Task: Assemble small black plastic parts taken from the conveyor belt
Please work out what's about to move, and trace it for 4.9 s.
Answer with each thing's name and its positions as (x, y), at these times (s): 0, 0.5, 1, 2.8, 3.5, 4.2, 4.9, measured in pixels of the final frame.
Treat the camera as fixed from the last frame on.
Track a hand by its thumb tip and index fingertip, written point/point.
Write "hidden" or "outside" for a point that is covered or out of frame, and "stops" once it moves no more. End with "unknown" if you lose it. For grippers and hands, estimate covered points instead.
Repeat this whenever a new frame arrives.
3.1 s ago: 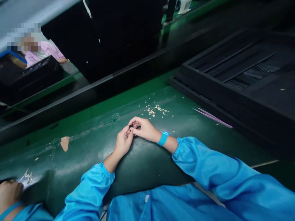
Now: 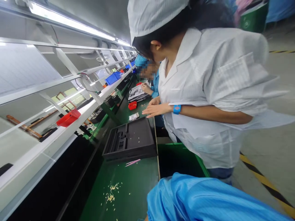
right hand: (143, 121)/(139, 124) (125, 153)/(122, 154) outside outside outside outside outside

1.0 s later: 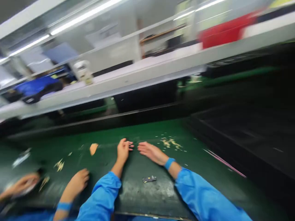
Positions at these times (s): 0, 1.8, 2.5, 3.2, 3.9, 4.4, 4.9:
small black plastic part: (128, 145) (145, 155) (142, 152) (144, 153) (139, 161) (146, 180) (147, 180)
small black plastic part: hidden (89, 138) (89, 138) (89, 138) (89, 138) (89, 138) (100, 136)
left hand: (130, 142)/(130, 142) (150, 160)/(147, 162) (145, 151)/(145, 150) (145, 153)/(146, 153) (142, 164)/(139, 158) (137, 180)/(138, 171) (102, 137)/(102, 136)
right hand: (141, 146)/(137, 150) (146, 156)/(142, 153) (142, 149)/(141, 146) (142, 151)/(142, 149) (146, 165)/(146, 167) (148, 185)/(148, 182) (137, 163)/(139, 166)

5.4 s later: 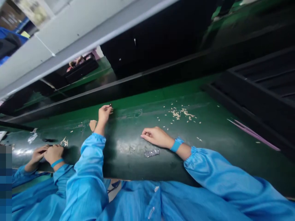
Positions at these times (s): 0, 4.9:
small black plastic part: (111, 107) (139, 123)
left hand: (113, 108)/(111, 109) (148, 124)/(145, 121)
right hand: (142, 136)/(144, 138) (146, 123)/(144, 120)

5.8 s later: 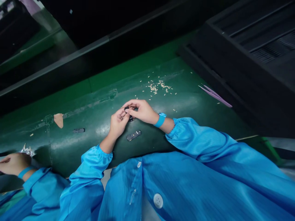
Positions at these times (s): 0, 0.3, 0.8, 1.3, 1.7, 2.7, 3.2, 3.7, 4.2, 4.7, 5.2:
small black plastic part: (129, 114) (128, 113) (129, 114) (129, 114) (120, 111) (122, 110) (131, 137) (135, 134) stops
small black plastic part: (79, 130) (79, 130) (79, 130) (79, 130) (79, 130) (79, 130) (79, 130) (93, 120) (109, 108) (128, 110) (131, 113)
left hand: (131, 112)/(132, 111) (131, 112)/(131, 110) (132, 112)/(132, 110) (132, 114)/(133, 112) (121, 108)/(116, 99) (119, 108)/(117, 105) (135, 144)/(131, 131) (78, 139)/(82, 129) (107, 106)/(104, 100) (131, 111)/(129, 106) (133, 112)/(133, 111)
right hand: (126, 111)/(123, 108) (127, 111)/(123, 108) (126, 110)/(122, 109) (127, 112)/(125, 109) (124, 115)/(121, 107) (124, 113)/(120, 114) (136, 141)/(136, 140) (135, 140)/(131, 135) (123, 117)/(122, 116) (130, 108)/(130, 108) (129, 109)/(121, 107)

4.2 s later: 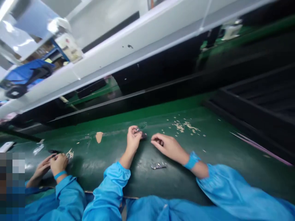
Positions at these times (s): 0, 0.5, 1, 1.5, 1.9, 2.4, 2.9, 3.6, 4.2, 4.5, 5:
small black plastic part: (141, 133) (158, 138) (160, 141) (160, 141) (159, 139) (160, 140) (159, 138) (158, 137) (161, 139) (161, 140) (153, 137)
left hand: (140, 131)/(138, 126) (160, 139)/(158, 135) (162, 140)/(162, 140) (161, 141)/(162, 144) (162, 140)/(161, 138) (161, 140)/(161, 139) (161, 138)/(160, 137) (160, 138)/(158, 134) (162, 140)/(162, 138) (162, 140)/(162, 138) (156, 135)/(150, 129)
right hand: (152, 142)/(151, 142) (159, 136)/(160, 137) (158, 137)/(152, 134) (159, 138)/(152, 136) (163, 136)/(156, 133) (159, 137)/(157, 135) (169, 131)/(165, 130) (165, 133)/(165, 135) (159, 137)/(158, 135) stops

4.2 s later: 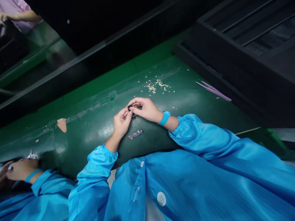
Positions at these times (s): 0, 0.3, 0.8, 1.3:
small black plastic part: (132, 112) (132, 112) (124, 112) (129, 130)
left hand: (133, 112)/(133, 109) (133, 112)/(134, 109) (126, 110)/(119, 103) (131, 136)/(123, 123)
right hand: (130, 110)/(128, 107) (130, 110)/(129, 107) (131, 109)/(129, 106) (135, 131)/(135, 129)

